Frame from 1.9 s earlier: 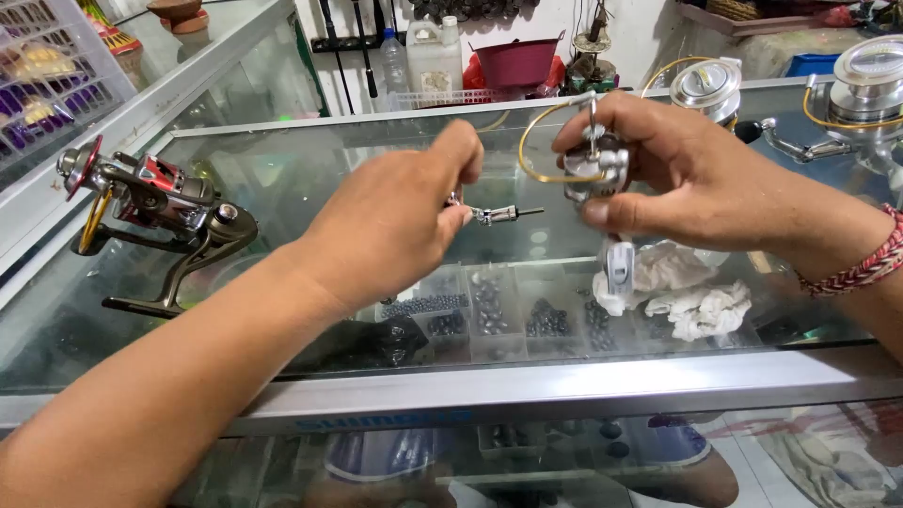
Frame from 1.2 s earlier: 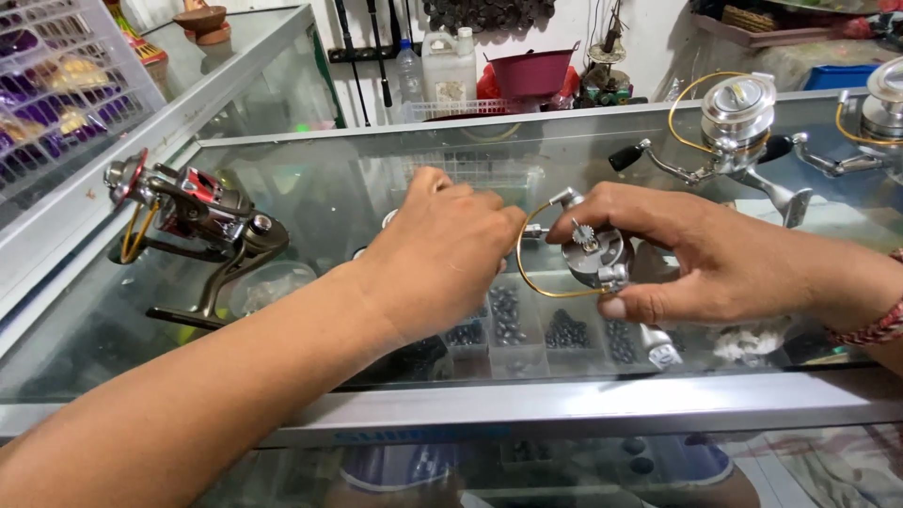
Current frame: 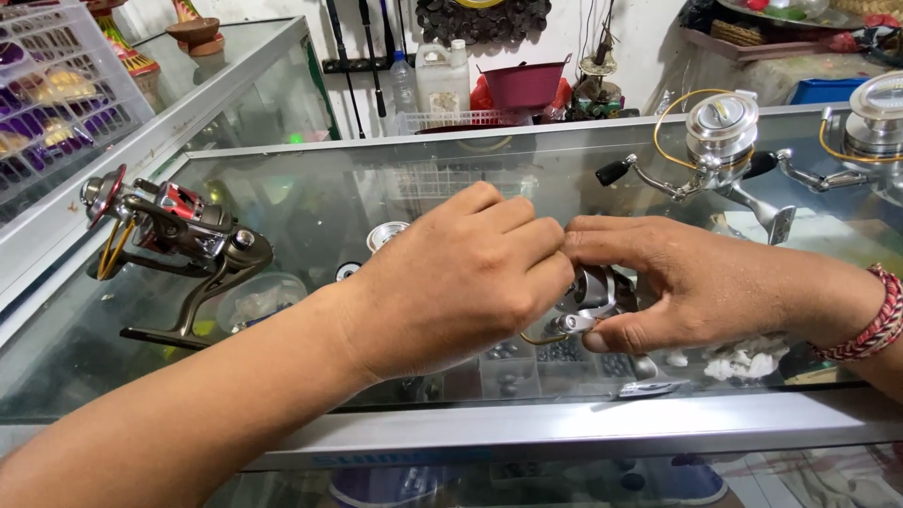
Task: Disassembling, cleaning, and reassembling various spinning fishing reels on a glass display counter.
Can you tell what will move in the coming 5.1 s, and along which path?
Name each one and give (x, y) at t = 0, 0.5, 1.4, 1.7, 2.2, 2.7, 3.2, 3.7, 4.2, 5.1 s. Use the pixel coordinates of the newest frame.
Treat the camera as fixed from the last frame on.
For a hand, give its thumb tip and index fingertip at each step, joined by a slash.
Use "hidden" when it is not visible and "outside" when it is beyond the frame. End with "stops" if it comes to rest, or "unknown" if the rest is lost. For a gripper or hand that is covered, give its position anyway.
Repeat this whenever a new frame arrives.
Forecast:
silver spinning reel body with gold bail: (593, 292) (587, 292) (585, 292) (583, 293) (579, 281) (581, 296) (575, 295) (579, 300) (584, 312) (590, 319)
crumpled white tissue: (742, 358) (742, 358) (742, 358) (742, 358) (742, 358) (742, 358) (742, 358) (742, 358) (736, 306) (884, 306)
left hand: (530, 249)/(524, 282) (475, 258)/(471, 289) (403, 292)/(403, 316) (400, 304)/(404, 335) (466, 288)/(473, 277) (542, 322)/(576, 278) (546, 331)/(569, 266) (550, 326)/(590, 269) (569, 337)/(580, 287) (573, 427)/(603, 300)
right hand: (581, 338)/(560, 306) (580, 344)/(532, 289) (587, 342)/(535, 283) (586, 341)/(535, 285) (586, 328)/(526, 257) (622, 322)/(536, 243) (622, 284)/(563, 208) (698, 351)/(655, 268) (729, 324)/(716, 307) (824, 262)/(800, 227)

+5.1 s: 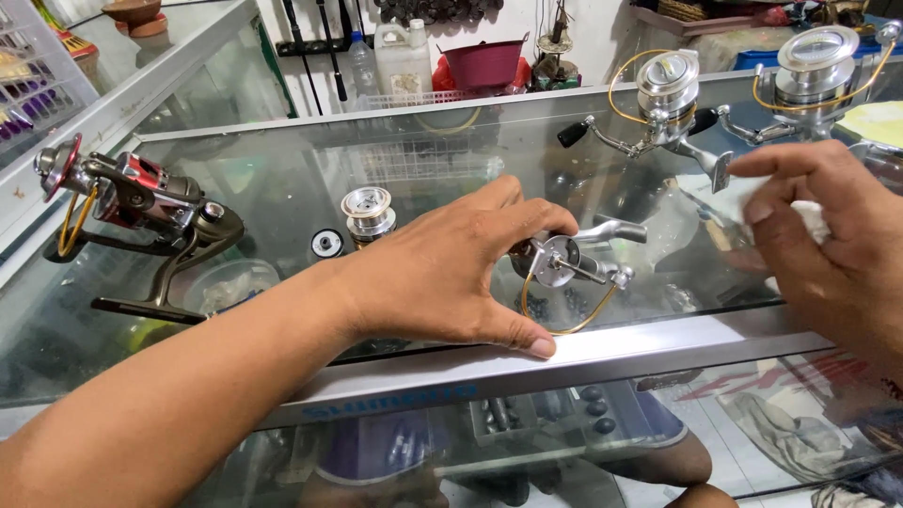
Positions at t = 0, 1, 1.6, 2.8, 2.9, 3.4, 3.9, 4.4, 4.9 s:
silver spinning reel body with gold bail: (559, 260) (562, 258) (559, 259) (560, 258) (561, 259) (561, 260) (562, 262) (564, 262) (571, 241)
crumpled white tissue: (804, 223) (651, 214) (613, 261) (620, 282) (620, 279) (641, 279) (633, 274) (620, 274) (800, 199)
left hand: (548, 357)/(570, 243) (533, 288)/(572, 231) (535, 287)/(577, 233) (547, 289)/(574, 242) (542, 290)/(575, 241) (544, 286)/(573, 246) (547, 294)/(571, 249) (537, 291)/(576, 240) (539, 272)/(582, 218)
right hand: (758, 199)/(738, 170) (647, 237)/(661, 188) (600, 276)/(587, 255) (586, 277)/(599, 263) (588, 273)/(603, 264) (608, 268)/(623, 269) (606, 283)/(610, 271) (595, 280)/(604, 263) (735, 214)/(760, 193)

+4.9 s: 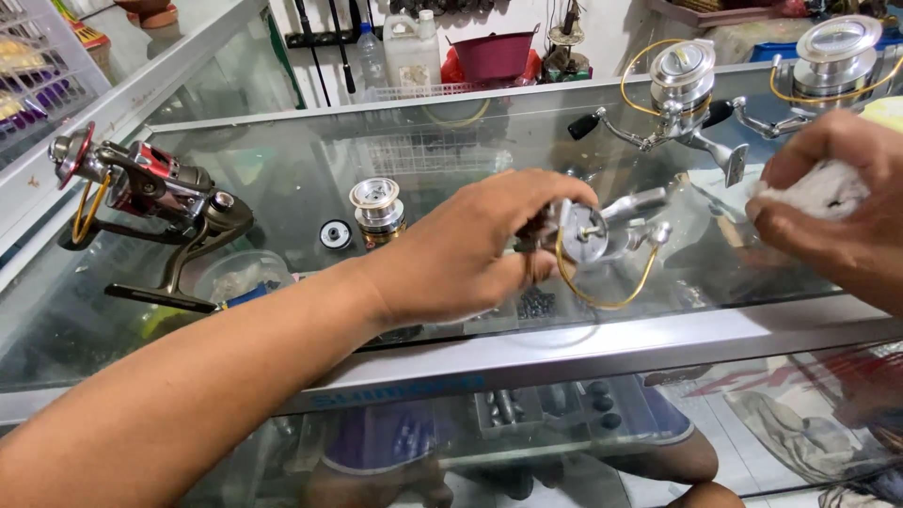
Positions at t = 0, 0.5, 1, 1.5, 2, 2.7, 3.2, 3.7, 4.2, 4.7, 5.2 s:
silver spinning reel body with gold bail: (581, 233) (559, 160) (572, 190) (574, 224) (589, 216) (603, 199) (618, 192) (627, 191) (631, 183) (636, 183) (641, 183)
silver crank handle with black knob: hidden hidden hidden hidden hidden (493, 197) (502, 199) (510, 200) (531, 215) (540, 226) (525, 280)
crumpled white tissue: (818, 192) (750, 212) (758, 212) (772, 212) stops
left hand: (549, 264)/(593, 209) (549, 189)/(543, 133) (545, 224)/(566, 141) (547, 244)/(598, 150) (553, 248)/(598, 143) (503, 153)/(521, 129) (475, 206)/(481, 220) (451, 199)/(471, 210) (536, 223)/(548, 208) (544, 232)/(548, 227) (553, 245)/(555, 240)
right hand: (749, 207)/(777, 186) (716, 229)/(724, 172) (745, 288)/(688, 227) (658, 345)/(650, 352) (652, 350)/(632, 350) (672, 310)/(664, 317) (687, 308)/(685, 309) (691, 297)/(689, 299) (697, 288)/(697, 286) (695, 290)/(695, 287) (680, 308)/(670, 313)

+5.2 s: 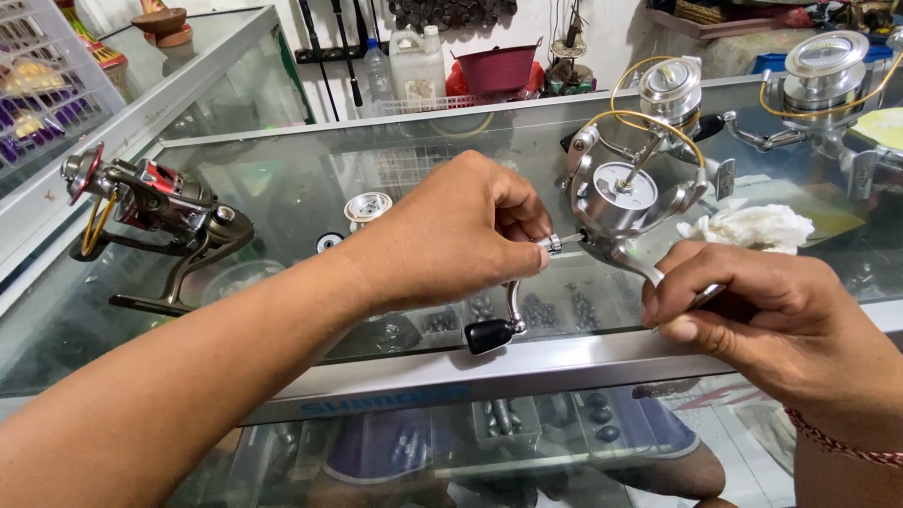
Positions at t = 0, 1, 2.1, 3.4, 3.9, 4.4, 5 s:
silver spinning reel body with gold bail: (621, 200) (588, 221) (558, 214) (573, 221) (573, 221) (546, 209) (551, 207)
silver crank handle with black knob: (514, 294) (532, 292) (510, 276) hidden (498, 287) (496, 290) (508, 280)
small handle screw cap: hidden hidden (388, 274) (650, 265) (618, 190) (595, 215) (593, 207)
left hand: (541, 259)/(545, 254) (523, 237)/(532, 210) (385, 286)/(384, 286) (661, 259)/(658, 266) (514, 227)/(478, 92) (561, 234)/(519, 126) (560, 190)/(543, 128)
right hand: (667, 322)/(659, 327) (633, 324)/(633, 337) (607, 319)/(580, 303) (688, 254)/(646, 219) (623, 210)/(607, 187) (600, 229)/(584, 215) (596, 220)/(587, 210)

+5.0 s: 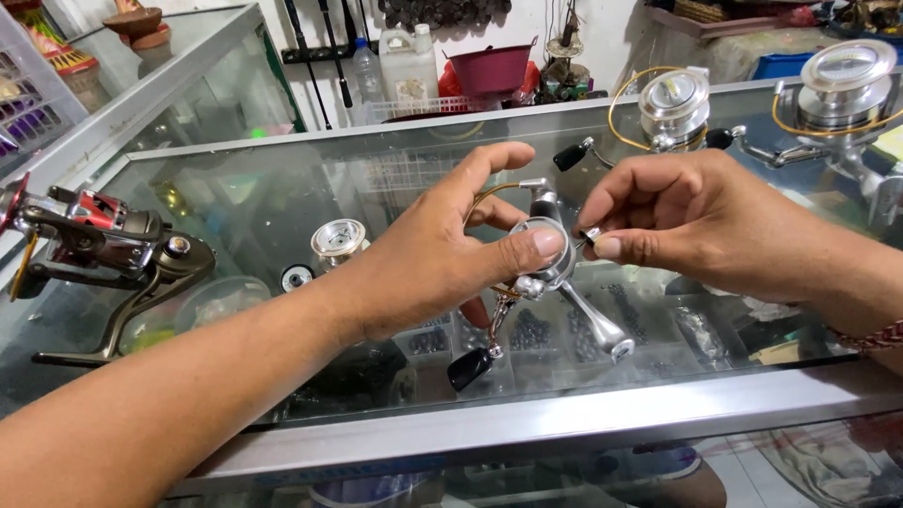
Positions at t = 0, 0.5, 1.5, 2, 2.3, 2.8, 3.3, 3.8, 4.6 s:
silver spinning reel body with gold bail: (542, 251) (536, 252) (536, 255) (534, 254) (533, 253) (527, 257) stops
silver crank handle with black knob: (494, 327) (489, 348) (490, 331) (475, 331) (475, 326) (460, 337) (442, 326) stops
left hand: (552, 235)/(535, 149) (556, 295)/(536, 140) (526, 267)/(551, 162) (516, 287)/(554, 161) (511, 282)/(559, 159) (505, 303)/(553, 152) (507, 297)/(562, 159) (497, 297)/(561, 156) (499, 299)/(556, 160)
right hand: (594, 250)/(584, 238) (598, 257)/(584, 240) (586, 255)/(591, 252) (586, 265)/(597, 270) (585, 271)/(589, 273) (591, 264)/(617, 275) (582, 278)/(575, 275) (594, 285)/(606, 265) (587, 286)/(600, 273)

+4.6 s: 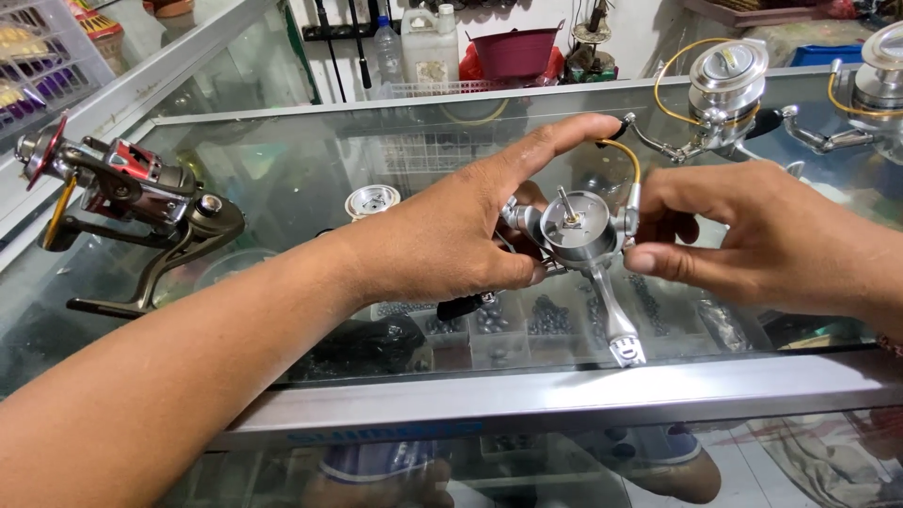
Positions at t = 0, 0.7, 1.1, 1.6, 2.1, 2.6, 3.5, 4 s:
right hand: (632, 267)/(643, 256) (628, 256)/(634, 262) (623, 280)/(646, 252) (626, 274)/(613, 264) (628, 291)/(656, 271) (630, 289)/(635, 253) (626, 297)/(644, 280) (630, 287)/(654, 265)

